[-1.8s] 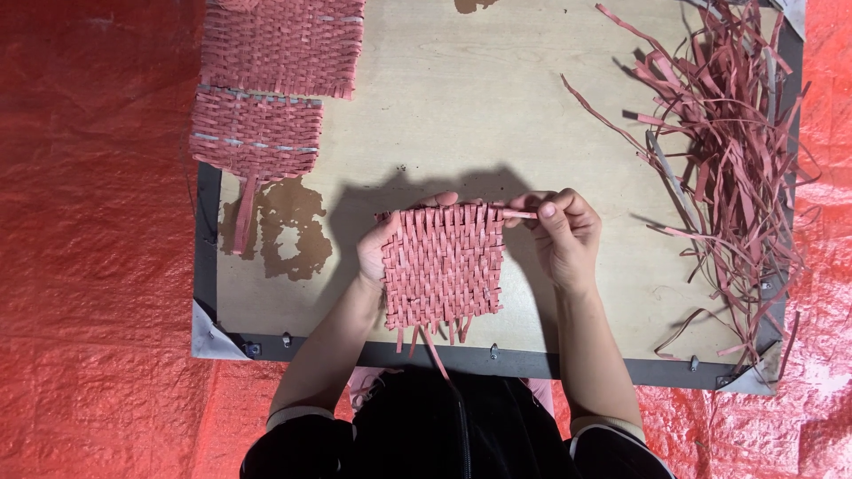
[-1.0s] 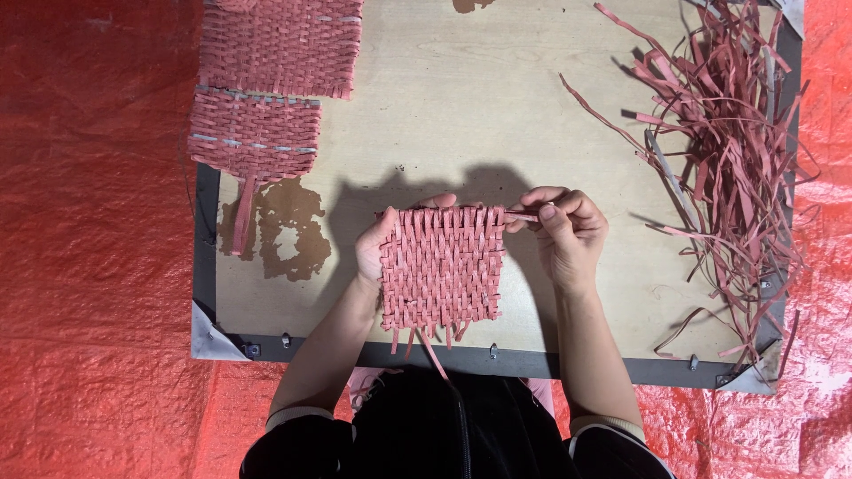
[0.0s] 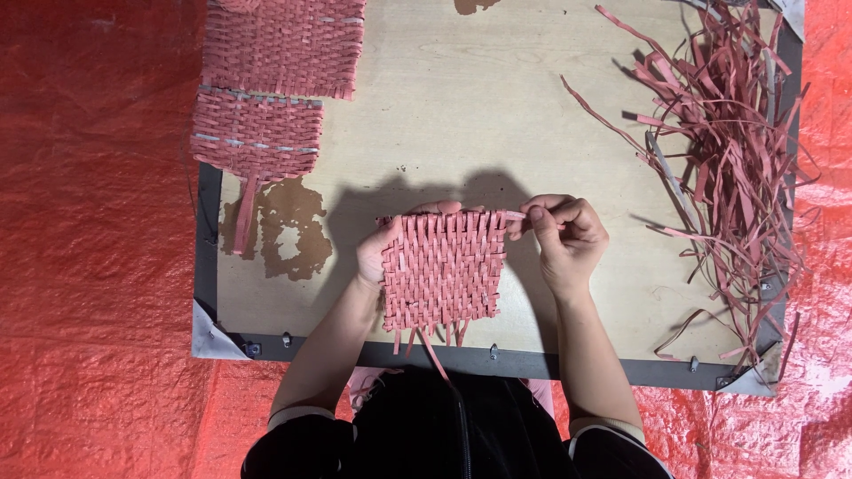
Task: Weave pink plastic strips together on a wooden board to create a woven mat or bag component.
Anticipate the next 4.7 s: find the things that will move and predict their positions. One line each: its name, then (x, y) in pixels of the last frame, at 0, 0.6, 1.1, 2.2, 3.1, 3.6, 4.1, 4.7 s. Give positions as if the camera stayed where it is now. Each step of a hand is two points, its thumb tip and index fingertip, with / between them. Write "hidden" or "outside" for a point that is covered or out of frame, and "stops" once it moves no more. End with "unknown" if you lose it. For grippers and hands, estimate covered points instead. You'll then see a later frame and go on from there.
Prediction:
left hand: (399, 216)/(454, 198) (401, 217)/(462, 202) (407, 220)/(464, 206) (412, 235)/(473, 211) (417, 230)/(468, 217) (409, 219)/(466, 214) (416, 225)/(467, 217) (415, 229)/(465, 220)
right hand: (531, 209)/(543, 232) (535, 213)/(552, 237) (503, 221)/(516, 233) (516, 207)/(524, 224) (520, 224)/(532, 241) (521, 221)/(534, 248) (521, 218)/(537, 241) (511, 218)/(525, 232)

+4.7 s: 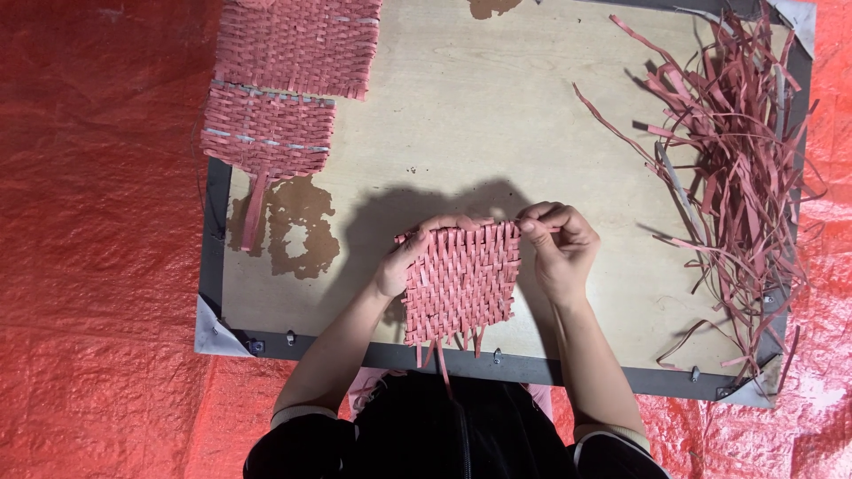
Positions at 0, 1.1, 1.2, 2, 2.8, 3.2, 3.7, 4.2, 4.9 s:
left hand: (426, 227)/(475, 220) (427, 231)/(482, 229) (430, 232)/(483, 227) (451, 233)/(477, 212) (447, 228)/(473, 208) stops

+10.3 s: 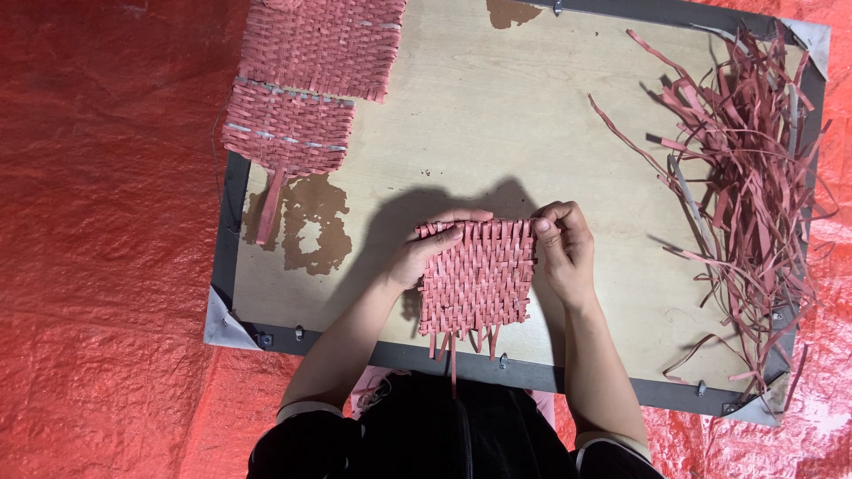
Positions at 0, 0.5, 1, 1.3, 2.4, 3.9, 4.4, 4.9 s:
left hand: (462, 229)/(486, 210) (460, 230)/(487, 211) (461, 232)/(489, 214) (457, 228)/(487, 211) (457, 220)/(486, 208) (451, 198)/(477, 194) (456, 205)/(483, 199) (464, 210)/(474, 205)
right hand: (540, 218)/(540, 229) (540, 221)/(540, 229) (540, 221)/(540, 227) (546, 223)/(544, 226) (547, 221)/(551, 230) (544, 219)/(544, 218) (534, 217)/(541, 222) (550, 216)/(559, 220)

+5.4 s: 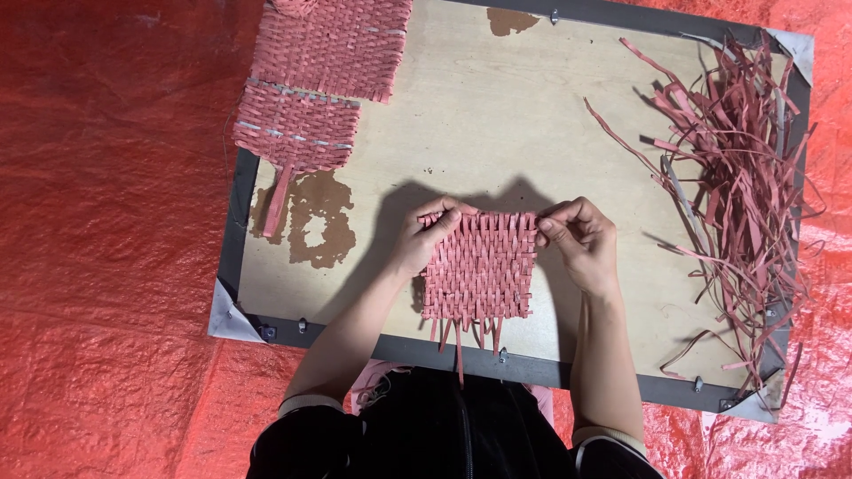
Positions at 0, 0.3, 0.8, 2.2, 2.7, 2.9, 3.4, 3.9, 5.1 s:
small square pink woven mat with loose strip ends: (479, 265) (479, 265) (482, 265) (479, 242) (479, 242) (479, 242) (479, 242) (489, 238) (484, 280)
right hand: (541, 221)/(548, 227) (543, 221)/(546, 224) (536, 223)/(539, 227) (800, 335)/(788, 343) (792, 406)/(779, 416) (748, 343)/(730, 355) (740, 327)/(721, 344) (544, 198)/(545, 186) (550, 231)/(548, 226)

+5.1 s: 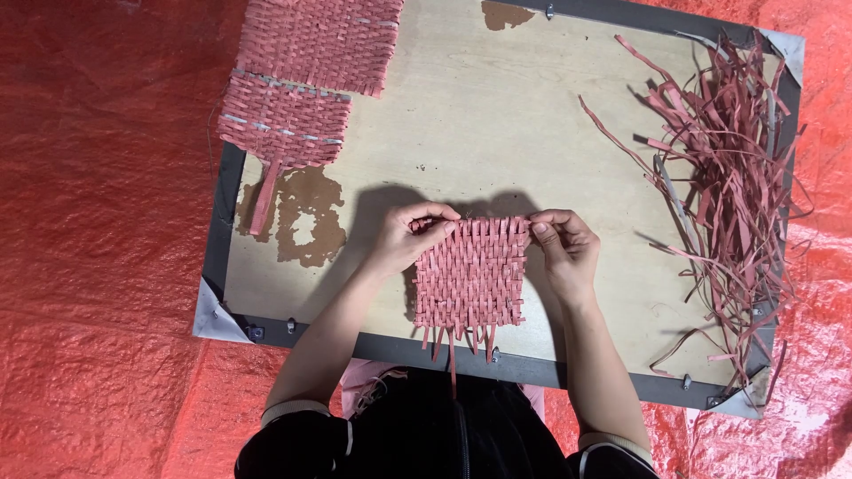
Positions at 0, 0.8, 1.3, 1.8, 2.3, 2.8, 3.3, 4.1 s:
left hand: (451, 229)/(452, 217) (455, 242)/(456, 226) (453, 241)/(457, 226) (455, 242)/(458, 228) (456, 242)/(460, 227) (463, 237)/(466, 219) (456, 244)/(461, 231) (455, 246)/(462, 236)
right hand: (537, 222)/(535, 217) (543, 226)/(542, 225) (529, 231)/(531, 231) (528, 227)/(531, 225) (517, 223)/(521, 221) (539, 222)/(540, 222) (538, 238)/(542, 236) (525, 236)/(526, 240)

